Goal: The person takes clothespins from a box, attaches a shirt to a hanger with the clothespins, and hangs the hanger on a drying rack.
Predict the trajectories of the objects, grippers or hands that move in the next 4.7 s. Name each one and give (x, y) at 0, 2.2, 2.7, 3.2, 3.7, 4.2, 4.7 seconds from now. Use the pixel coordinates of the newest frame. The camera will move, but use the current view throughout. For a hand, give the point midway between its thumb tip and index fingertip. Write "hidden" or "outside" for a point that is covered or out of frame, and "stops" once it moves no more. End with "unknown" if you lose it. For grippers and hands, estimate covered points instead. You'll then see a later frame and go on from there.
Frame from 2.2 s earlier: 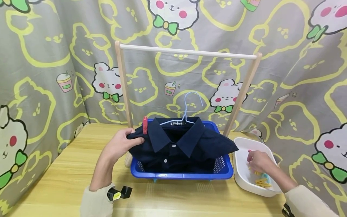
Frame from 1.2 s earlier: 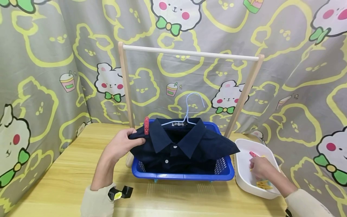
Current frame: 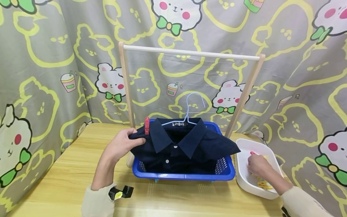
yellow clothespin: hidden hidden hidden hidden (245, 153) (246, 146) (245, 137)
right hand: (253, 168) (247, 172) (248, 170) (247, 168) (244, 159) (245, 151) (244, 142)

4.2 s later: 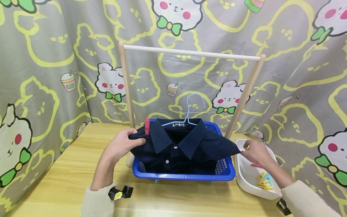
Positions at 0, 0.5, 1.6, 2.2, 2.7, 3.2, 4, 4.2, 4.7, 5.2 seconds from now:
yellow clothespin: (246, 146) (246, 138) (236, 126) (228, 122) (222, 121) (217, 123) (213, 127) (212, 128) (211, 129) (210, 131)
right hand: (245, 151) (244, 142) (235, 125) (229, 117) (225, 115) (219, 118) (216, 121) (215, 121) (214, 123) (213, 124)

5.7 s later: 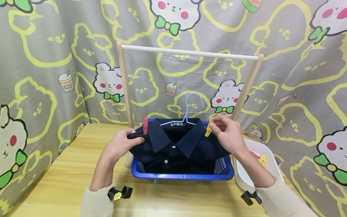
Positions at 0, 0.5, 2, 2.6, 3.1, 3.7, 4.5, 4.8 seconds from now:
right hand: (211, 124) (211, 123) (221, 115) (233, 112) (244, 108) (245, 99) (240, 99) (241, 98)

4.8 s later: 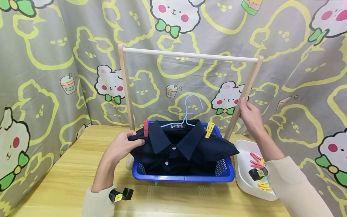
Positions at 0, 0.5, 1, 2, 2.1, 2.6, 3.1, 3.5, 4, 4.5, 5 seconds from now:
navy collared shirt: (180, 149) (180, 150) (180, 150) (179, 149) (179, 149) (179, 148) (180, 147) (181, 146) (182, 144) (182, 142) (181, 139)
light blue wire hanger: (185, 119) (185, 119) (185, 119) (185, 118) (185, 118) (184, 117) (186, 115) (188, 113) (189, 110) (190, 105) (189, 99)
yellow clothespin: (210, 130) (210, 130) (210, 130) (209, 128) (210, 128) (209, 127) (211, 126) (212, 125) (213, 121) (213, 117) (212, 111)
red clothespin: (146, 128) (146, 127) (146, 127) (145, 127) (145, 127) (145, 126) (147, 123) (148, 120) (149, 117) (149, 113) (149, 107)
left hand: (140, 143) (140, 143) (140, 143) (139, 142) (139, 142) (139, 141) (141, 138) (142, 135) (143, 132) (143, 127) (141, 121)

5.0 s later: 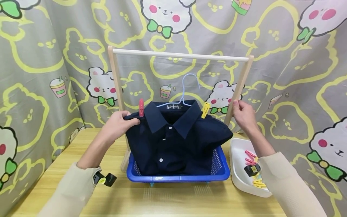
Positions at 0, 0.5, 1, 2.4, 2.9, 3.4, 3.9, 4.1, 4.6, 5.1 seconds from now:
navy collared shirt: (175, 139) (174, 134) (172, 129) (172, 122) (173, 124) (174, 127) stops
light blue wire hanger: (182, 99) (180, 89) (179, 79) (180, 66) (182, 70) (184, 76) (185, 78) stops
yellow clothespin: (205, 110) (204, 100) (203, 90) (203, 77) (204, 81) (205, 86) stops
red clothespin: (142, 108) (139, 100) (136, 91) (137, 78) (140, 80) (143, 86) (145, 91) (146, 93) stops
left hand: (135, 123) (132, 115) (128, 107) (131, 95) (133, 97) (135, 102) (137, 107) (138, 109) stops

